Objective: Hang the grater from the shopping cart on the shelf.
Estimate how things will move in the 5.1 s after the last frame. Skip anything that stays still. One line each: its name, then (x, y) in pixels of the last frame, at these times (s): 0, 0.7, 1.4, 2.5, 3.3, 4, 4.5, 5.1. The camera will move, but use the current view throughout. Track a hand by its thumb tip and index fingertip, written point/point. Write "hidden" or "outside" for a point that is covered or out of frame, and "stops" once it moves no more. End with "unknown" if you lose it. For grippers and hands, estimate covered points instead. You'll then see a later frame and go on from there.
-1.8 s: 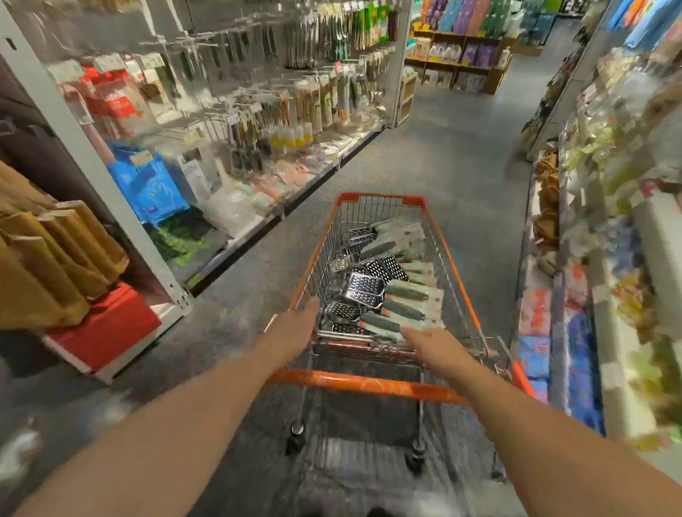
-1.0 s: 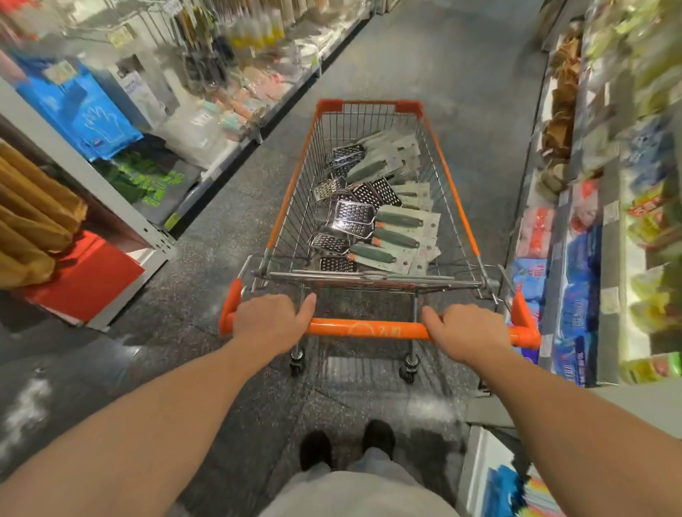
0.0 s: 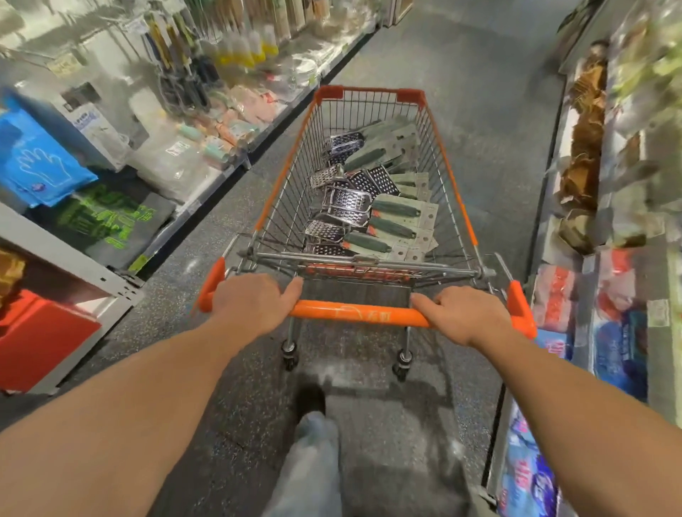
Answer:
orange shopping cart: (364, 219) (374, 119) (387, 58) (397, 22) (400, 38) stops
left hand: (304, 277)/(268, 309) (322, 126)/(297, 154) (352, 42)/(333, 65) outside outside outside outside outside
right hand: (412, 294)/(445, 323) (399, 143)/(421, 169) (416, 44)/(426, 73) outside/(439, 1) outside outside outside (397, 15)/(398, 22)

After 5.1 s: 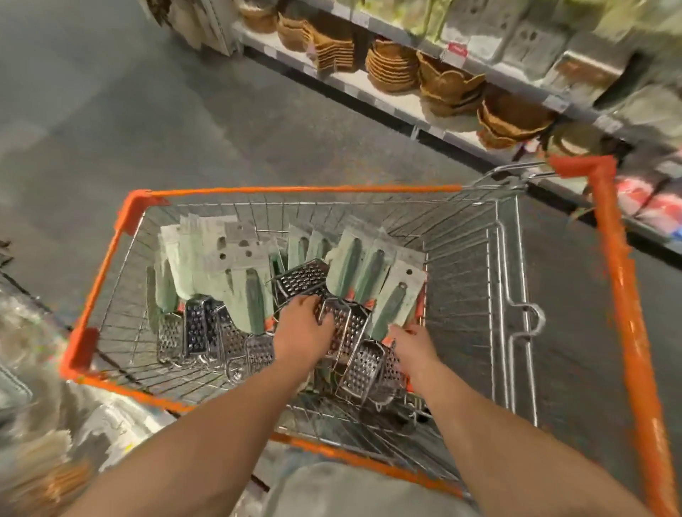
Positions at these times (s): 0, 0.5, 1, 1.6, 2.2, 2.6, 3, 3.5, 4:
green-handled grater on card: (384, 325) (382, 314) (368, 308) (365, 317) (361, 329) (349, 322) (349, 320) (362, 308) (336, 299)
green-handled grater on card: (339, 282) (339, 282) (339, 282) (339, 282) (339, 282) (323, 283) (322, 281) (328, 299) (291, 290)
green-handled grater on card: hidden hidden hidden (314, 264) (312, 284) hidden hidden hidden hidden
left hand: (332, 310)/(316, 292) (344, 302)/(322, 286) (327, 267)/(311, 243) (332, 278)/(309, 275) (320, 291)/(305, 283) (318, 279)/(321, 292) (335, 295)/(333, 291) (334, 329)/(327, 299) (310, 277)/(298, 294)
right hand: (389, 325)/(395, 324) (388, 310)/(385, 311) (364, 272)/(376, 289) (350, 301)/(359, 300) (349, 303)/(355, 308) (332, 295)/(340, 291) (336, 306)/(342, 295) (346, 287)/(359, 284) (321, 284)/(332, 266)

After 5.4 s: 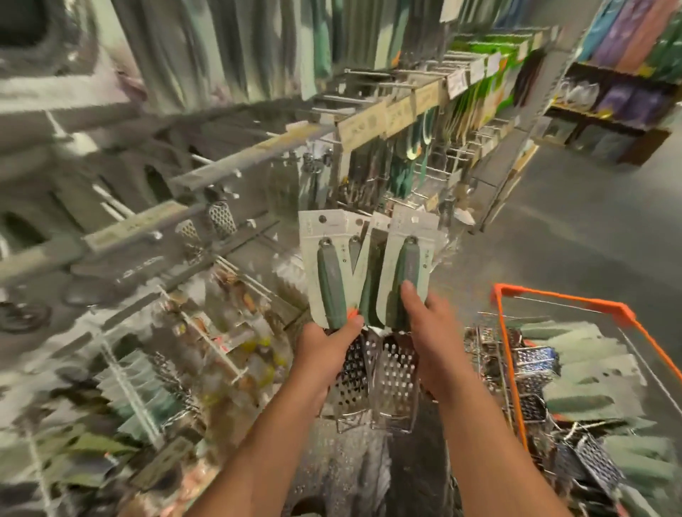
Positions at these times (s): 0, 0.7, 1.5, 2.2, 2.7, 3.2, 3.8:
green-handled grater on card: (403, 318) (294, 266) (366, 238) (358, 235) (315, 224) (287, 200) hidden
green-handled grater on card: (368, 309) (258, 281) (311, 267) (304, 289) (300, 289) (302, 278) (326, 276)
green-handled grater on card: (337, 318) (237, 302) (283, 296) (271, 315) (276, 318) (278, 318) (271, 322)
left hand: (360, 313)/(356, 318) (248, 276)/(249, 291) (302, 264)/(282, 264) (293, 291)/(299, 313) (299, 283)/(268, 303) (301, 294)/(282, 282) (282, 289)/(280, 297)
right hand: (400, 282)/(390, 286) (285, 231)/(281, 251) (347, 218)/(341, 250) (337, 201)/(349, 235) (304, 203)/(316, 205) (298, 269)/(298, 262) (307, 263)/(303, 256)

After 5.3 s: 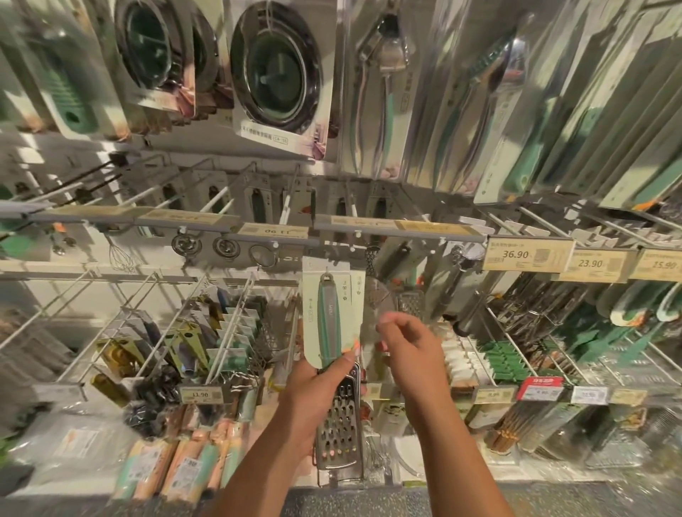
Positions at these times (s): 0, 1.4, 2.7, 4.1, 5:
green-handled grater on card: (332, 365) (410, 351) (396, 272) hidden hidden
green-handled grater on card: hidden (338, 337) (339, 350) (409, 349) (402, 289)
left hand: (351, 352)/(351, 339) (345, 348)/(346, 343) (347, 358)/(347, 357) (349, 353)/(354, 347) (434, 363)/(440, 362)
right hand: (382, 321)/(378, 317) (421, 307)/(434, 308) (379, 300)/(370, 313) (418, 300)/(412, 298) (463, 367)/(466, 370)

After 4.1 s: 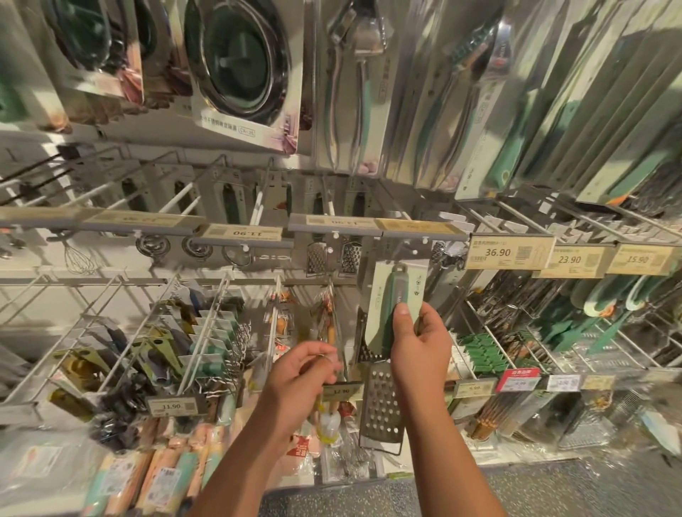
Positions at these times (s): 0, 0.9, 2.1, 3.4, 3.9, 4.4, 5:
green-handled grater on card: (391, 352) (392, 284) stops
left hand: (329, 358)/(334, 351) (417, 363)/(423, 362) outside outside outside outside outside
right hand: (400, 301)/(394, 299) (445, 366)/(449, 368) outside outside outside outside outside

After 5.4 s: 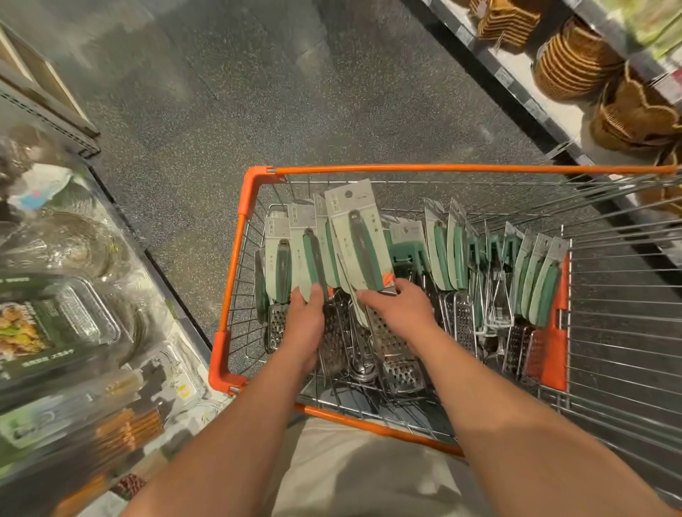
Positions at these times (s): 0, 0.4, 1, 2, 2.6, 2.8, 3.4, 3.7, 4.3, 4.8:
green-handled grater on card: (373, 282) (392, 264) (393, 258) (394, 395) outside hidden hidden hidden hidden hidden
bunch of green-handled graters: (318, 288) (325, 292) (329, 288) (331, 381) outside outside outside outside outside outside
left hand: (320, 272)/(305, 277) (344, 292)/(324, 288) (342, 295)/(311, 283) (365, 418)/(341, 391) outside outside unknown
right hand: (358, 288)/(387, 276) (369, 274)/(375, 268) (365, 263)/(370, 263) (350, 383)/(355, 367) outside outside unknown

